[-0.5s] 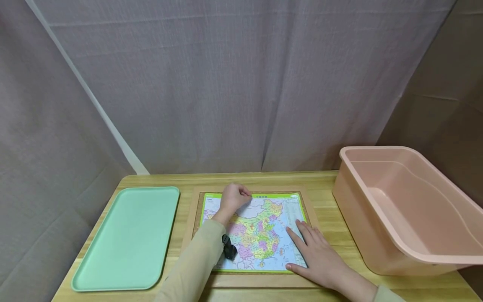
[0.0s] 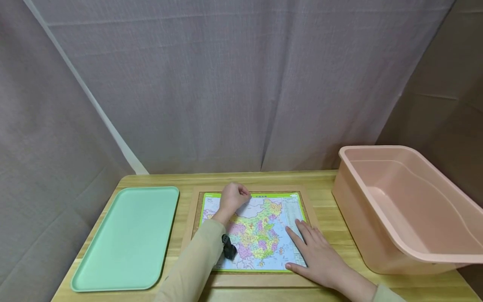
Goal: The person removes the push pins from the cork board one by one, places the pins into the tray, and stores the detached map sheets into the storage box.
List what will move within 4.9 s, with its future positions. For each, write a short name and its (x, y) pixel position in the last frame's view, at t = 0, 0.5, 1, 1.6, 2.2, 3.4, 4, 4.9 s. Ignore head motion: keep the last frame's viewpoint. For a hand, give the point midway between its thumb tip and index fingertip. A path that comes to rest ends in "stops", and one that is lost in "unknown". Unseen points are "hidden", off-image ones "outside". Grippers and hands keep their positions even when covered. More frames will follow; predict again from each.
small metal push pin: (251, 196) (251, 196) (247, 193) (244, 192) (238, 190) (221, 188) (209, 188) (193, 192)
left hand: (257, 196) (258, 194) (255, 190) (251, 187) (245, 186) (228, 185) (216, 185) (201, 188)

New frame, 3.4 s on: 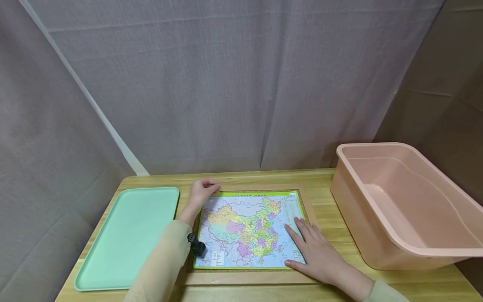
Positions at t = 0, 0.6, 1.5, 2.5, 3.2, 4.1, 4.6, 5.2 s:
small metal push pin: (220, 188) (208, 188) (193, 192) (173, 200) (164, 207) (166, 208) stops
left hand: (228, 185) (216, 184) (200, 188) (181, 196) (173, 204) (173, 206) (171, 198) (182, 191)

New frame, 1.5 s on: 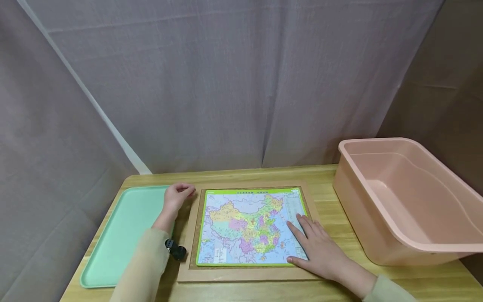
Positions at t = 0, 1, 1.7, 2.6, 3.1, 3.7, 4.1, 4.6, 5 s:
small metal push pin: (195, 190) (176, 198) (166, 205) (168, 207) stops
left hand: (202, 186) (184, 194) (175, 203) (175, 204) (173, 196) (185, 189) (195, 187) (203, 188) (206, 190)

